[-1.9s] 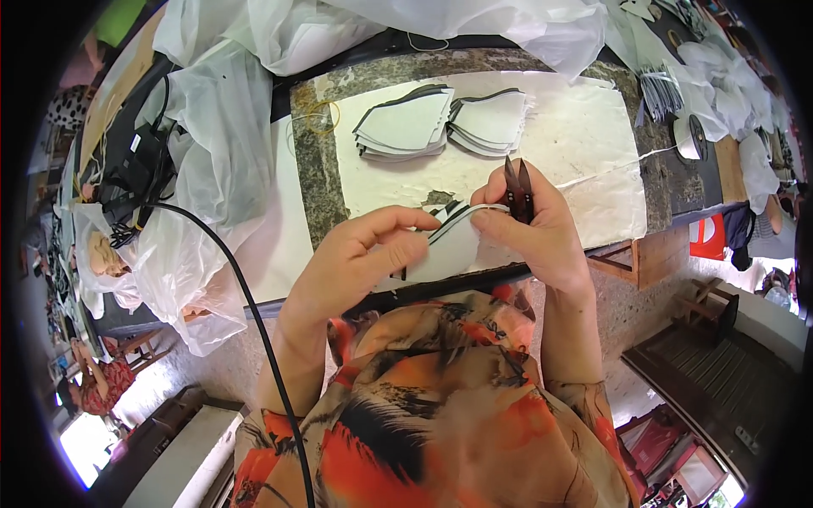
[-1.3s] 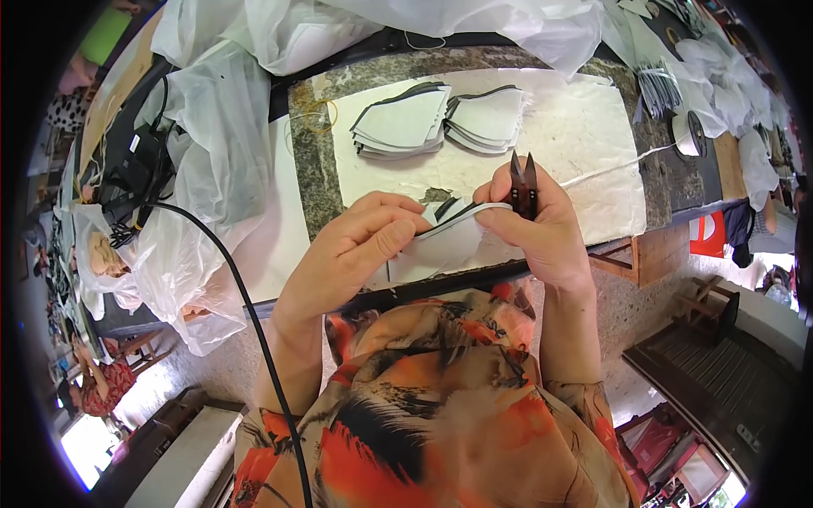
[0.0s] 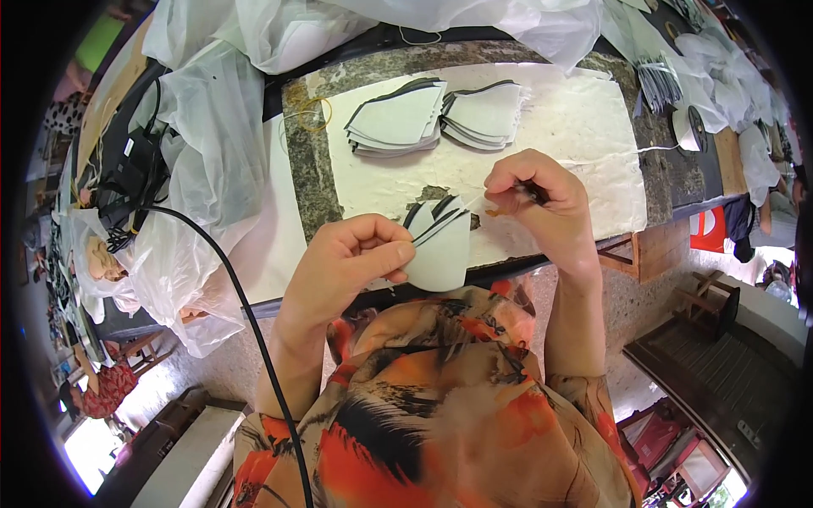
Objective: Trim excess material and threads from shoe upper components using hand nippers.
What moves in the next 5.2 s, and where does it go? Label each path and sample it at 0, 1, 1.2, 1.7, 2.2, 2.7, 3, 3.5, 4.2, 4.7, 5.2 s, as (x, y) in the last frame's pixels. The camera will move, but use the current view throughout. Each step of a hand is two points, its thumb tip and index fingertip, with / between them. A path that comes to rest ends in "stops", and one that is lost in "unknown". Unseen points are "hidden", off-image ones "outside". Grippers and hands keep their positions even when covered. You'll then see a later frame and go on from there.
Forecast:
black thread nippers: (531, 192) (485, 221) (499, 218) (509, 197) (518, 193) (523, 206) (519, 200) (523, 201) (509, 201) (510, 200) (499, 213)
grey shoe upper piece with black edge: (440, 254) (436, 268) (425, 257) (436, 236) (446, 232) (443, 239) (448, 238) (450, 247) (443, 246) (439, 247) (437, 267)
left hand: (406, 244)/(407, 242) (431, 248)/(423, 251) (422, 243)/(418, 248) (413, 245)/(421, 224) (418, 229)/(425, 215) (415, 228)/(419, 207) (418, 236)/(426, 207) (418, 247)/(432, 215) (420, 242)/(420, 232) (414, 248)/(420, 237) (441, 251)/(436, 244)
right hand: (499, 197)/(500, 192) (454, 248)/(465, 231) (473, 231)/(466, 210) (467, 216)/(475, 208) (479, 206)/(484, 208) (485, 215)/(493, 219) (485, 210)/(492, 214) (485, 217)/(492, 219) (472, 223)/(478, 226) (470, 221)/(479, 221) (463, 231)/(470, 230)

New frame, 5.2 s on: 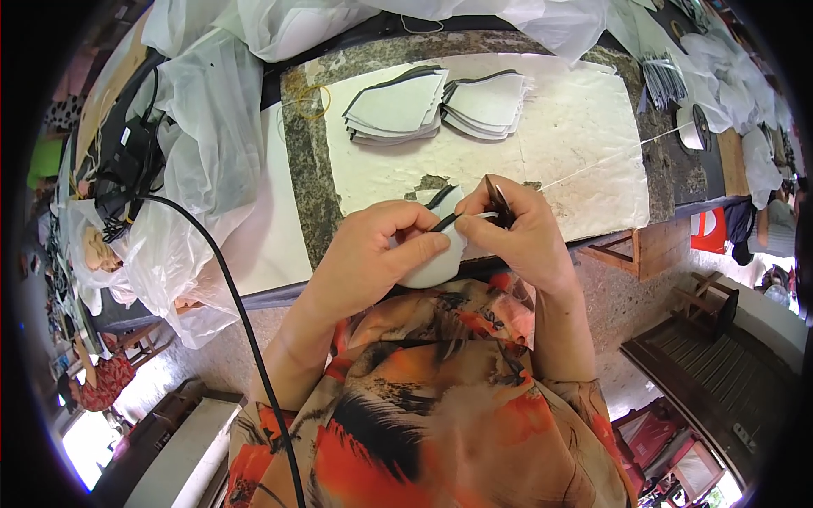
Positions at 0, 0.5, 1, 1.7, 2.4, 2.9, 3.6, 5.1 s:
black thread nippers: (499, 203) (493, 204) (481, 214) (462, 199) (444, 203) (447, 208) (484, 189) (517, 213)
grey shoe upper piece with black edge: (434, 258) (425, 265) (402, 272) (410, 260) (414, 255) (413, 252) (419, 257) (438, 254)
thin white tape strip: (594, 163) (596, 159) (601, 154) (606, 152) (603, 148) (597, 152) (601, 144) (586, 164)
left hand: (439, 242)/(434, 235) (437, 247)/(428, 246) (415, 240)/(424, 233) (413, 234)/(427, 223) (415, 234)/(427, 219) (414, 230)/(421, 213) (426, 229)/(435, 218) (414, 243)/(419, 242)
right hand: (461, 221)/(469, 220) (456, 223)/(462, 224) (478, 213)/(464, 194) (463, 216)/(449, 211) (451, 206)/(455, 215) (452, 205)/(455, 234) (444, 214)/(450, 212) (472, 218)/(475, 220)

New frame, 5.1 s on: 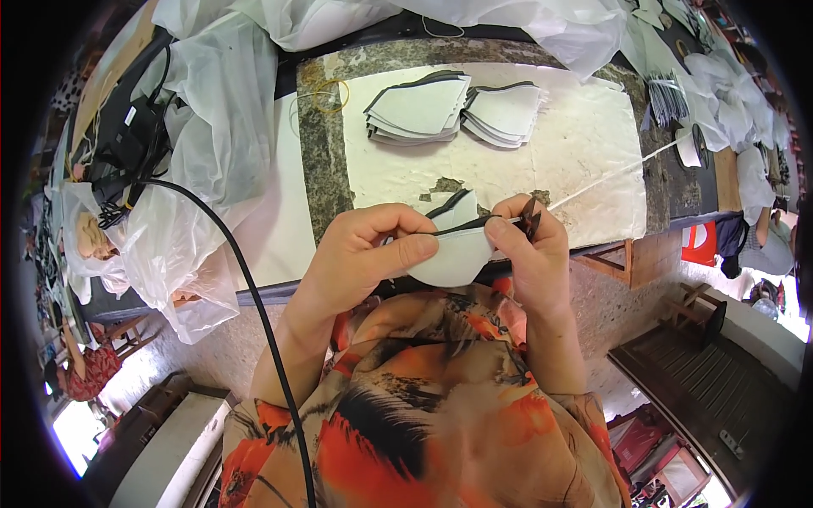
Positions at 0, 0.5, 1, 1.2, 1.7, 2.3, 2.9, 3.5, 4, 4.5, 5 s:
black thread nippers: (528, 220) (536, 225) (518, 227) (515, 222) (500, 222) (578, 126) (512, 197) (472, 232) (522, 207) (433, 326) (504, 254)
grey shoe upper piece with black edge: (452, 255) (455, 248) (440, 248) (436, 263) (438, 262) (507, 147) (504, 106) stops
grey shoe upper piece with black edge: (459, 211) (459, 211) (459, 211) (459, 211) (459, 211) (459, 211) (431, 240) (433, 244) (461, 230) stops
thin white tape strip: (603, 179) (609, 177) (603, 177) (602, 180) (605, 181) (671, 158) (639, 170) (639, 170) (624, 161) (603, 215) (592, 207)
left hand: (429, 244)/(433, 244) (422, 239)/(427, 234) (411, 236)/(418, 232) (403, 229)/(417, 233) (437, 230)/(436, 240) (423, 208)/(425, 180) (404, 266)/(403, 225) (410, 259)/(401, 240) (419, 242)/(417, 211) (424, 280)/(424, 281) (416, 262)/(422, 246)
right hand: (485, 222)/(488, 224) (494, 224)/(500, 223) (479, 226)/(485, 225) (477, 226)/(481, 227) (471, 231)/(471, 235) (549, 130)/(545, 137) (485, 195)/(485, 169) (452, 233)/(456, 217) (505, 215)/(509, 196) (445, 318)/(431, 301) (458, 266)/(461, 262)

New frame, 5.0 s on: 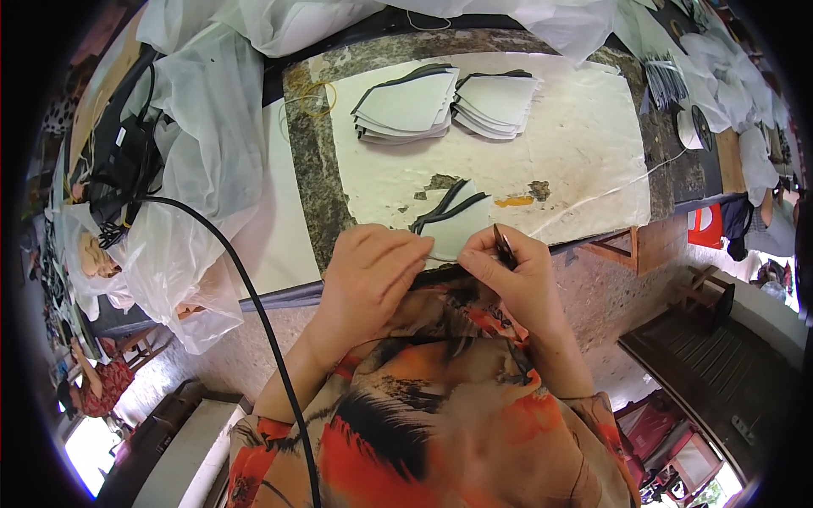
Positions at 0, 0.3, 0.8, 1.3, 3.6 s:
black thread nippers: (504, 249) (460, 225) (456, 217) (479, 210) (517, 207)
grey shoe upper piece with black edge: (456, 230) (438, 236) (438, 238) (453, 239) (465, 241)
thin white tape strip: (591, 199) (583, 176) (585, 182) (593, 174) (624, 170)
left hand: (415, 261)/(421, 245) (419, 273)/(431, 252) (422, 269)/(432, 248) (426, 260)/(434, 244) (447, 250)/(438, 208)
right hand: (458, 264)/(462, 259) (436, 238)/(445, 229) (443, 223)/(455, 219) (467, 218)/(477, 208) (489, 222)/(490, 220)

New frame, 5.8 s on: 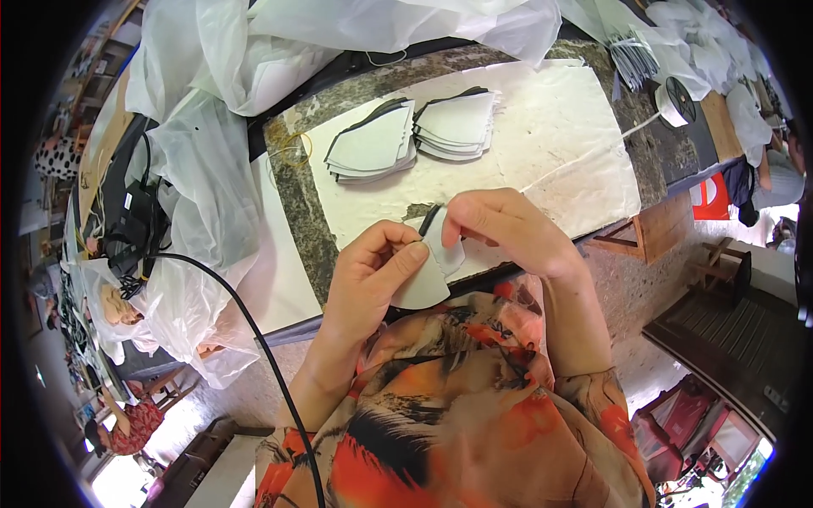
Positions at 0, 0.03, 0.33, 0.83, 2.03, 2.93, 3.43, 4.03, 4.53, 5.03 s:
black thread nippers: (460, 230) (457, 213) (486, 216) (538, 86) (487, 213) (475, 258) (435, 235) (433, 233) (437, 232) (444, 225)
grey shoe upper piece with black edge: (423, 279) (423, 279) (446, 280) (461, 118) (454, 121) stops
grey shoe upper piece with black edge: (448, 251) (448, 251) (448, 251) (435, 248) (437, 254) (430, 247) (425, 271) (426, 269) (435, 267) (441, 262)
thin white tape strip: (578, 159) (578, 158) (585, 150) (618, 127) (618, 127) (565, 188) (562, 171) (563, 169) stops
left hand: (422, 244)/(422, 246) (421, 244)/(421, 245) (434, 258)/(433, 238) (415, 274)/(405, 242) (427, 280)/(413, 239) (408, 283)/(409, 274) (414, 302)/(419, 278) (416, 293)/(419, 276) (416, 290)/(419, 277) (416, 284)/(424, 253)
right hand: (449, 219)/(450, 248) (451, 214)/(451, 245) (453, 231)/(461, 236) (507, 87)/(508, 97) (461, 225)/(464, 211) (440, 270)/(447, 261) (428, 249)/(436, 243) (427, 245)/(435, 239) (433, 241)/(440, 232) (445, 234)/(451, 221)

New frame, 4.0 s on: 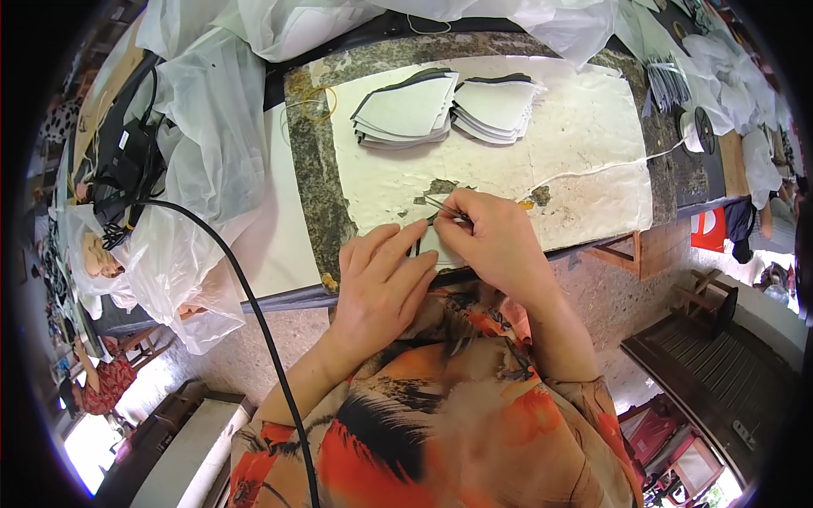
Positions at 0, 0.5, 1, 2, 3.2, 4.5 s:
black thread nippers: (451, 212) (456, 212) (464, 206) (482, 176) (504, 205) (455, 207)
grey shoe upper piece with black edge: (440, 249) (449, 247) (457, 243) (460, 228) (436, 263) (428, 266)
thin white tape strip: (591, 171) (590, 172) (594, 169) (611, 168) (609, 160) (605, 152)
left hand: (425, 272)/(431, 254) (425, 269)/(431, 256) (426, 263)/(441, 231) (423, 261)/(449, 220) (436, 235)/(430, 236) (425, 225)/(432, 219)
right hand: (445, 223)/(452, 219) (451, 220)/(458, 212) (465, 215)/(472, 203) (480, 183)/(486, 173) (480, 218)/(470, 200) (465, 193)/(462, 221)

